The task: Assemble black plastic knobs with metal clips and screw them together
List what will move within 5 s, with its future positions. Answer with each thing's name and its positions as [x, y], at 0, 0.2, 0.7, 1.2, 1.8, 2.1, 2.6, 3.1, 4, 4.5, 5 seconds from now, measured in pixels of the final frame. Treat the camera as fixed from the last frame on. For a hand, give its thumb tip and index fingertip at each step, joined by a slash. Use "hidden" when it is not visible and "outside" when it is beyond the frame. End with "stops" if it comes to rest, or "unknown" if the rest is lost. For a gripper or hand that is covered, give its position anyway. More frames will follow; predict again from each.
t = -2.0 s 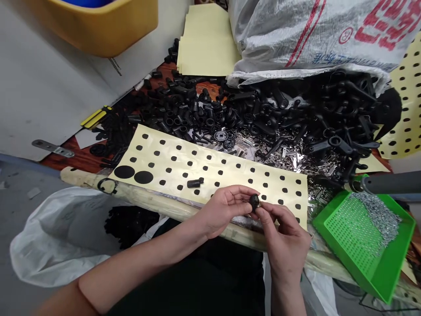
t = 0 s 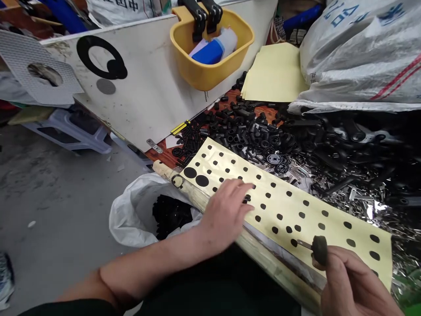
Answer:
black round knob with metal clip: hidden [300, 237] [310, 234] [288, 227] [289, 228] [287, 229] [288, 231] [289, 231] [289, 235] [283, 228] [281, 229]
short black plastic sleeve: [246, 199] [245, 199] [283, 220] [279, 224] [279, 226] [277, 225] [278, 227] [278, 228] [276, 232] [274, 226] [270, 224]
left hand: [255, 208]/[263, 195] [244, 201]/[251, 200] [289, 232]/[281, 219] [282, 232]/[279, 224] [277, 231]/[279, 226] [276, 230]/[278, 228] [278, 233]/[278, 230] [278, 233]/[278, 230] [277, 237]/[278, 233] [282, 233]/[289, 218] [282, 248]/[289, 224]

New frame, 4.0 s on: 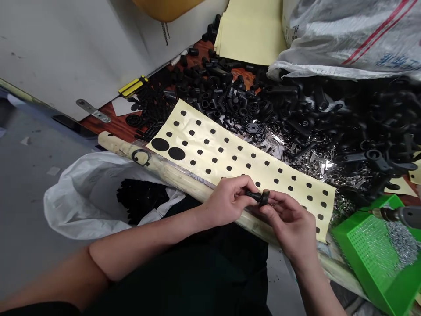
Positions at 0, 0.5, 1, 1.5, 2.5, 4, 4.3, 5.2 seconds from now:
black round knob with metal clip: [265, 197] [262, 192] [260, 193] [256, 191] [264, 196] [261, 199] [263, 199] [263, 202]
short black plastic sleeve: [255, 197] [253, 191] [249, 189] [247, 190] [253, 193] [251, 197] stops
left hand: [255, 201]/[256, 197] [261, 196]/[266, 183] [261, 209]/[266, 187] [256, 202]/[265, 188] [255, 199]/[254, 192] [253, 202]/[252, 198] [255, 201]/[253, 195] [253, 204]/[252, 200]
right hand: [261, 204]/[264, 194] [260, 201]/[266, 185] [266, 200]/[264, 196] [259, 198]/[259, 198] [268, 197]/[265, 197] [258, 202]/[260, 193] [266, 206]/[267, 186] [257, 208]/[259, 193]

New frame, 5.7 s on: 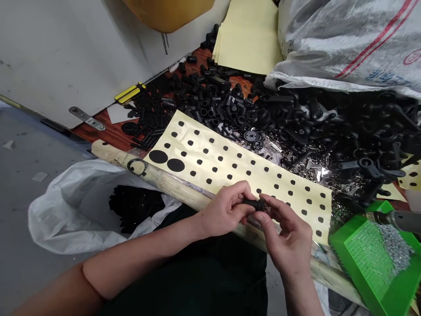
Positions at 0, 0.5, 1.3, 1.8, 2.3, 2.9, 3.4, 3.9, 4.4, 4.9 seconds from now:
black round knob with metal clip: [262, 206] [261, 200] [270, 202] [314, 198] [324, 203] [339, 210] [300, 203] [296, 202] [294, 205] [306, 222]
short black plastic sleeve: [252, 204] [250, 199] [263, 202] [301, 197] [310, 200] [323, 204] [292, 200] [290, 199] hidden hidden
black plastic lever with ring end: hidden hidden hidden [325, 158] [316, 177] [302, 205] [286, 202] [283, 201] [285, 204] [300, 220]
left hand: [257, 209]/[251, 206] [258, 213]/[248, 196] [277, 218]/[278, 205] [309, 180]/[312, 168] [314, 157]/[314, 153] [306, 202]/[294, 188] [288, 210]/[288, 192] [293, 206]/[288, 192] [291, 208]/[286, 191] [303, 227]/[310, 209]
right hand: [257, 211]/[261, 197] [267, 204]/[267, 205] [283, 207]/[278, 211] [325, 201]/[310, 198] unknown

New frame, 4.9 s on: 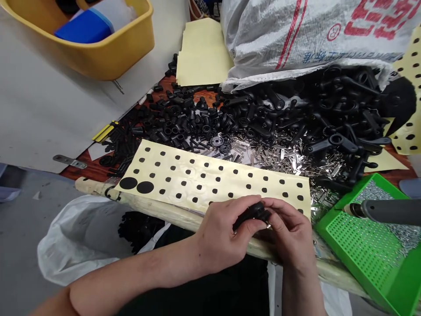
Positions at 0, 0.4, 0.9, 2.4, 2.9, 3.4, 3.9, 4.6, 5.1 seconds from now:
black round knob with metal clip: [264, 215] [265, 214] [261, 220] [280, 217] [277, 208] [289, 215] [287, 215] stops
black plastic lever with ring end: [247, 215] [251, 218] [257, 217] [267, 228] [271, 227] [285, 234] [284, 231] [284, 227] [277, 220]
gray electric screwdriver: [391, 212] [391, 212] [391, 212] [391, 212] outside hidden outside outside outside
left hand: [259, 221]/[265, 202] [259, 224]/[269, 208] [264, 220]/[263, 209] [272, 208]/[271, 226] [280, 209]/[276, 221] [305, 224]/[286, 214] [296, 220]/[285, 217] [297, 221]/[285, 215] [292, 222]/[285, 214]
right hand: [266, 213]/[262, 203] [267, 213]/[263, 207] [266, 226]/[268, 211] outside outside outside outside outside unknown

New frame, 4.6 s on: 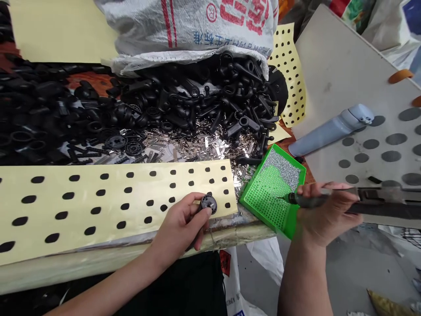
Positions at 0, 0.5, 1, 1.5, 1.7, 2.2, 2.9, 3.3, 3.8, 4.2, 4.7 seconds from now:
black plastic lever with ring end: [199, 221] [198, 215] [197, 211] [194, 211] [193, 211] [198, 212] stops
gray electric screwdriver: [359, 200] [273, 226] [241, 220] [240, 213] [240, 205] [336, 217] [369, 206] [366, 206] [340, 221] [265, 213] [244, 201]

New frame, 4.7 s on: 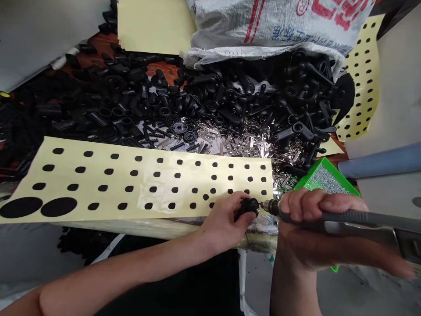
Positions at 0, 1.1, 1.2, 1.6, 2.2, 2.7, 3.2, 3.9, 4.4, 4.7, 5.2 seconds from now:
black round knob with metal clip: [252, 207] [252, 207] [254, 208] [240, 208] [216, 218] [195, 215] [111, 218] [32, 223] outside [2, 240] [23, 236]
black plastic lever with ring end: [241, 210] [241, 209] [242, 213] [225, 219] [201, 227] [177, 228] [98, 228] [13, 250] outside hidden hidden
gray electric screwdriver: [352, 224] [369, 215] [387, 207] [359, 184] [359, 184] [359, 184] hidden hidden hidden hidden hidden
round black sticker: [59, 207] [59, 207] [59, 207] [59, 207] [59, 207] [59, 207] [59, 207] [59, 207] [59, 207] [59, 207] [68, 201]
left hand: [255, 213]/[255, 205] [255, 215]/[256, 203] [258, 222]/[256, 201] [239, 236]/[245, 198] [214, 239]/[230, 215] [195, 242]/[206, 204] [102, 238]/[121, 207] [46, 249]/[66, 210] outside outside/[28, 211] [3, 238]/[60, 209]

